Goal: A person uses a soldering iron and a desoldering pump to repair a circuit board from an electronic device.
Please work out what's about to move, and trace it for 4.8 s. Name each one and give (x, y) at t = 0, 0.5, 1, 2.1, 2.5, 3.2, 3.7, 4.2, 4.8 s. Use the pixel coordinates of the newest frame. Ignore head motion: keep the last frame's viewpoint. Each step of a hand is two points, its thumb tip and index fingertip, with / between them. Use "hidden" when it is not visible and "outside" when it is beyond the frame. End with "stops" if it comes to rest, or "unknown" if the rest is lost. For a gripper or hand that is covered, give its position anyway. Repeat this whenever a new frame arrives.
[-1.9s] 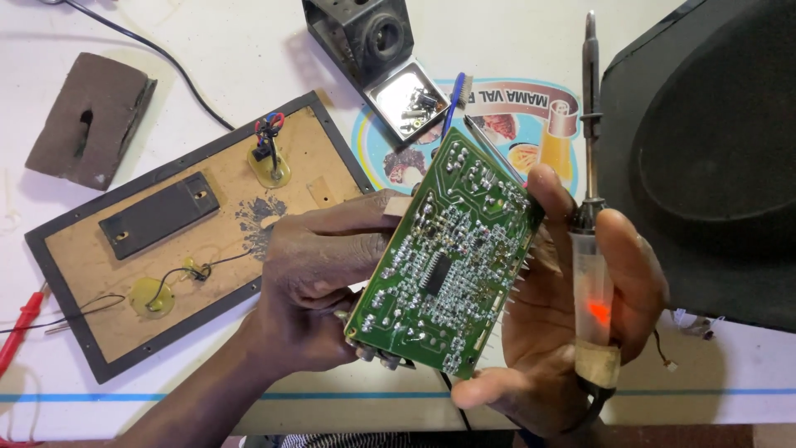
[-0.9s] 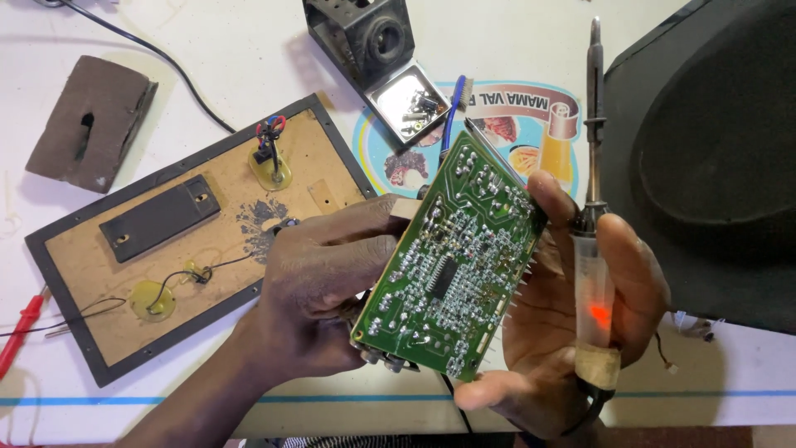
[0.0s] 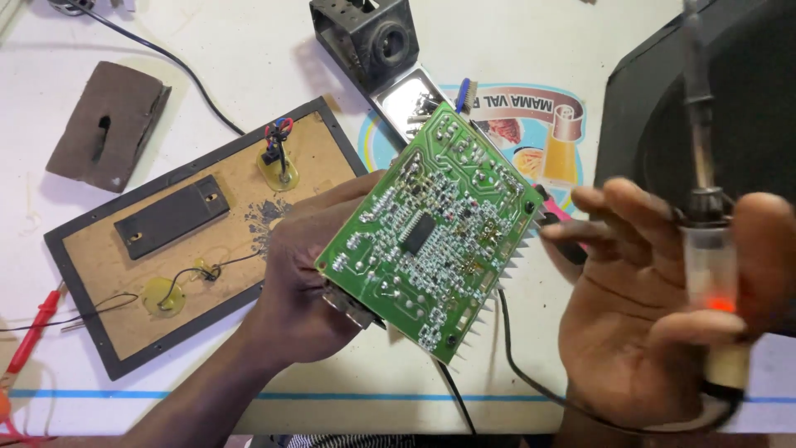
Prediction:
green circuit board: (429, 233) (422, 223) (425, 225) (431, 220) (464, 252) (479, 226) (466, 224) (426, 233) (419, 269)
soldering iron with clear handle: (706, 205) (660, 332) (636, 334) (622, 342) (538, 199) (546, 186) (590, 215) (542, 214) (579, 216)
left hand: (405, 274)/(405, 284) (390, 265)/(390, 266) (392, 265)/(372, 270) (380, 261)/(408, 231) (437, 208)/(439, 205) (344, 154)/(327, 77) (463, 238)/(453, 182) (430, 221)/(429, 168) (420, 297)/(439, 208)
right hand: (729, 325)/(766, 207) (740, 363)/(688, 326) (711, 361)/(658, 331) (708, 388)/(655, 344) (550, 255)/(537, 185) (490, 244)/(533, 167) (494, 259)/(588, 229) (432, 317)/(531, 227) (409, 384)/(584, 234)

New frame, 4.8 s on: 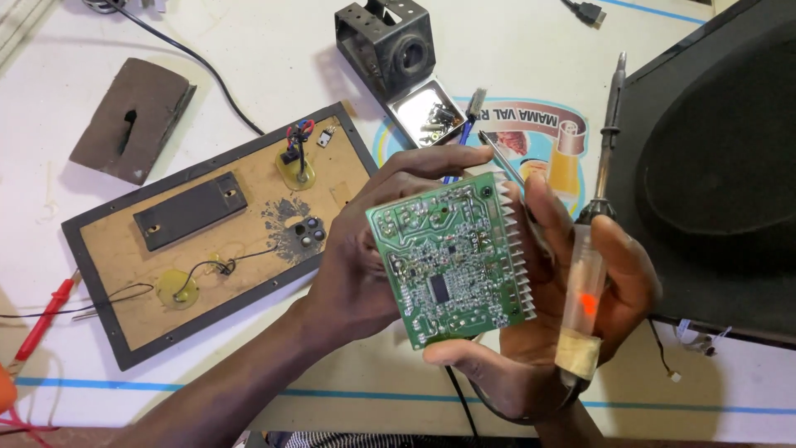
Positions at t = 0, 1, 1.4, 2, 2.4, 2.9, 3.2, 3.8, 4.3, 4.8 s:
green circuit board: (448, 259) (449, 285) (442, 293) (425, 273) (426, 280) (423, 280) (425, 282) (427, 280) (423, 282) (418, 295)
soldering iron with clear handle: (597, 214) (592, 223) (586, 228) (676, 250) (639, 286) (634, 289) (631, 293) (634, 305) (625, 295) (622, 290)
left hand: (454, 280)/(470, 202) (443, 295)/(456, 213) (448, 284)/(462, 223) (421, 238)/(442, 201) (455, 252)/(446, 203) (446, 242)/(435, 209) (457, 253)/(440, 207) (458, 256)/(446, 210) (459, 255)/(436, 200) (452, 271)/(446, 212)
right hand: (430, 370)/(601, 231) (434, 400)/(603, 251) (435, 405)/(597, 259) (752, 329)/(720, 227) (710, 302)/(653, 269) (699, 307)/(648, 268) (685, 313)/(647, 278) (687, 337)/(654, 294) (673, 320)/(643, 288) (671, 308)/(635, 282)

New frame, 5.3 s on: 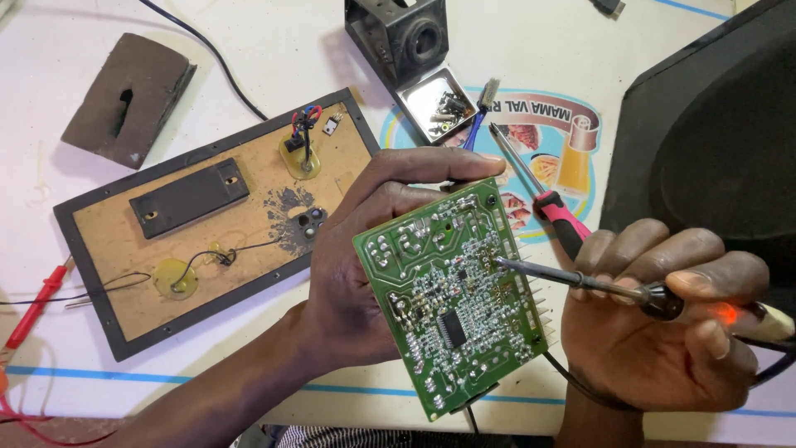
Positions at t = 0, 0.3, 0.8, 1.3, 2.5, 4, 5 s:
green circuit board: (449, 297) (449, 299) (451, 302) (450, 301) (450, 232) (428, 271) (450, 223)
soldering iron with clear handle: (657, 299) (657, 296) (659, 296) (658, 294) (606, 234) (509, 301) (556, 212)
left hand: (477, 264)/(469, 215) (480, 274)/(471, 219) (486, 284)/(472, 218) (487, 284)/(476, 220) (495, 225)/(456, 168) (420, 243)/(444, 214) (442, 233)/(452, 190)
right hand: (707, 327)/(676, 293) (707, 315)/(673, 291) (712, 314)/(673, 289) (712, 311)/(673, 287) (576, 343)/(622, 259) (448, 339)/(490, 324) (495, 275)/(539, 225)

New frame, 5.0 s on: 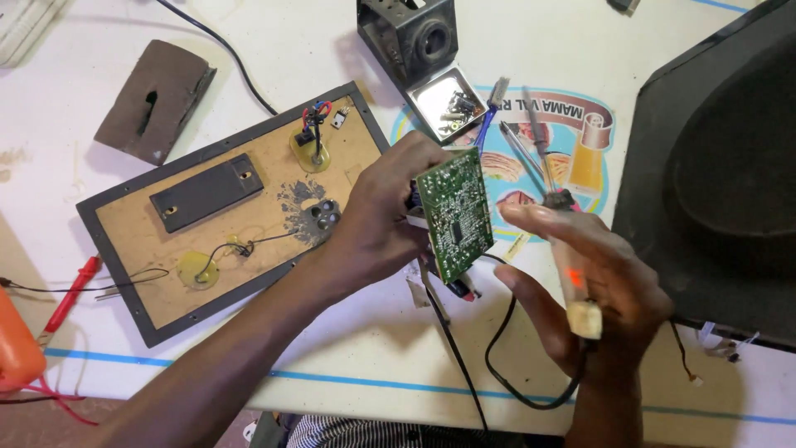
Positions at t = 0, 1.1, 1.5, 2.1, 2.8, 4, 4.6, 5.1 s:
green circuit board: (454, 218) (465, 225) (468, 223) (470, 224) stops
soldering iron with clear handle: (557, 205) (545, 305) (555, 297) (560, 293) (561, 293) (561, 292) (538, 310) (547, 308)
left hand: (447, 228)/(456, 185) (484, 223)/(486, 175) (488, 237)/(484, 180) (480, 228)/(487, 185) (481, 227)/(485, 184) (487, 233)/(486, 188) (484, 237)/(484, 185) (486, 241)/(482, 187)
right hand: (497, 268)/(539, 219) (566, 345)/(572, 316) (587, 330)/(574, 290) (596, 324)/(584, 291) (594, 326)/(584, 289) (596, 322)/(581, 286) (549, 346)/(556, 316) (559, 345)/(566, 316)

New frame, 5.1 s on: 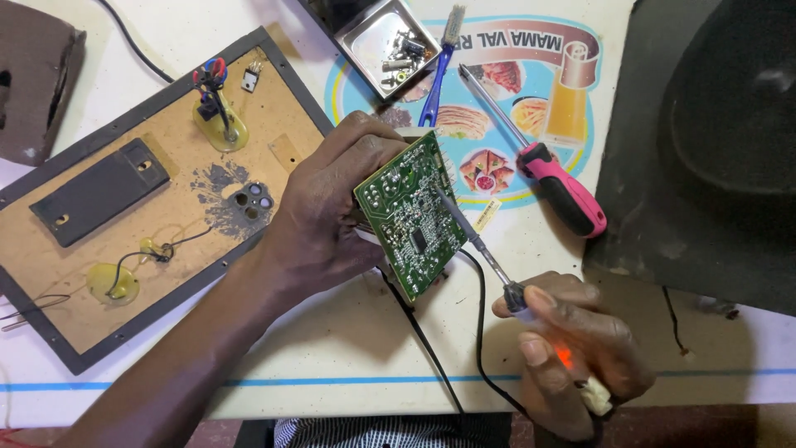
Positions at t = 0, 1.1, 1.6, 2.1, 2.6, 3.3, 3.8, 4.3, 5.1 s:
green circuit board: (412, 215) (336, 227) (353, 261) (343, 271) (357, 267) (350, 264) (380, 242) (372, 200) (369, 246)
soldering iron with clear handle: (516, 296) (433, 11) (509, 91) (492, 85) (511, 95) (499, 85) (557, 87) (583, 62) (574, 103)
left hand: (425, 232)/(422, 159) (367, 211)/(336, 196) (372, 218)/(385, 185) (372, 226)/(361, 206) (386, 241)/(383, 202) (341, 231)/(397, 190) (384, 214)/(415, 156) (305, 149)/(367, 127) (328, 172)/(388, 158)
right hand: (530, 340)/(538, 305) (394, 382)/outside (395, 384)/(522, 107) (375, 389)/(513, 122) (402, 382)/(534, 125) (405, 375)/(544, 124) (413, 363)/(580, 132) (406, 337)/(575, 102) (488, 284)/(589, 163)

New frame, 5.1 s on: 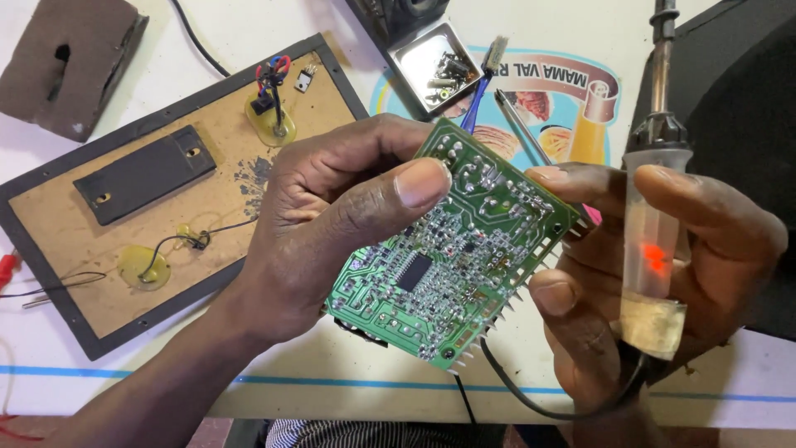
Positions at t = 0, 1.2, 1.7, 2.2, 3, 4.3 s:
green circuit board: (450, 246) (455, 249) (453, 255) (451, 234) (455, 234) (479, 237)
soldering iron with clear handle: (658, 137) (605, 119) (611, 124) (593, 112) (606, 116) (633, 109)
left hand: (431, 176)/(468, 169) (443, 184)/(467, 195) (424, 169)/(434, 206) (434, 170)/(451, 192) (423, 163)/(436, 191) (446, 179)/(503, 140)
right hand: (558, 289)/(665, 188) (567, 245)/(621, 151) (568, 260)/(632, 162) (498, 268)/(609, 135) (561, 243)/(627, 152) (574, 205)/(646, 142)

